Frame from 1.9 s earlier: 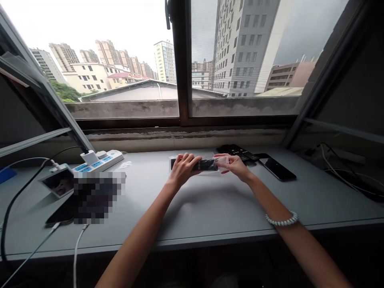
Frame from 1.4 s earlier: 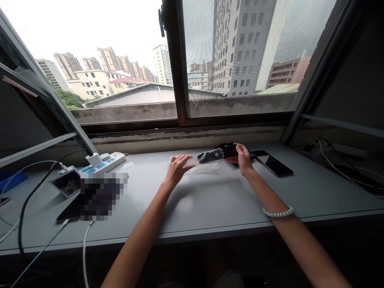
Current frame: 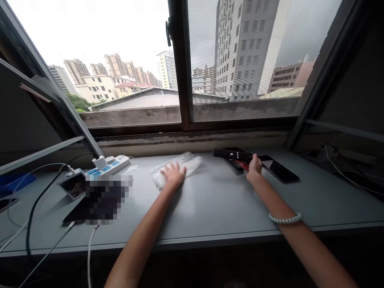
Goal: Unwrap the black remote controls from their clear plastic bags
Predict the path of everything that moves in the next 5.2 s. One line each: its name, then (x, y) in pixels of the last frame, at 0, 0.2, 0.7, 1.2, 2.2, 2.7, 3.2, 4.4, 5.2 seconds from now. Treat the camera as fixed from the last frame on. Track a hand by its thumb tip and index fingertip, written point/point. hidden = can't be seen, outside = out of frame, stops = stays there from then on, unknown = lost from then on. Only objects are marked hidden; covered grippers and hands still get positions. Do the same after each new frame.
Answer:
black remote control: (235, 155) (230, 160) (226, 165) (227, 163) (217, 151) (211, 154) (209, 156) (203, 164) (210, 151)
clear plastic remote sleeve: (177, 168) (157, 172) (155, 176) (154, 168) (171, 175) (168, 178) (168, 177) (181, 181) (174, 179)
pile of clear plastic bags: (174, 173) (152, 177) (148, 183) (151, 176) stops
left hand: (185, 168)/(178, 164) (162, 168)/(155, 166) (174, 167)/(167, 159) (172, 161)/(164, 151) (192, 164)/(195, 162) (191, 168)/(191, 171) (192, 168)/(191, 169) (206, 183)/(208, 178) (200, 174)/(200, 174)
right hand: (254, 155)/(250, 154) (248, 154)/(243, 153) (238, 155)/(239, 157) (241, 155)/(236, 155) (226, 163)/(216, 165) (221, 168)/(213, 170) (221, 170)/(212, 174) (213, 177)/(206, 178) (225, 159)/(215, 167)

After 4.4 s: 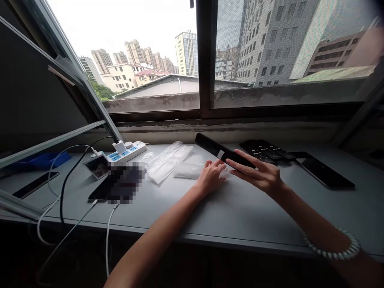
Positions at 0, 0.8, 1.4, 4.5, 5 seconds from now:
black remote control: (223, 154) (233, 140) (237, 142) hidden hidden
clear plastic remote sleeve: (196, 170) (188, 167) (188, 169) hidden (210, 178)
left hand: (223, 175)/(226, 170) (218, 164)/(217, 165) (219, 165)/(215, 169) unknown
right hand: (235, 171)/(227, 171) (252, 150)/(239, 159) (250, 143)/(253, 138) unknown

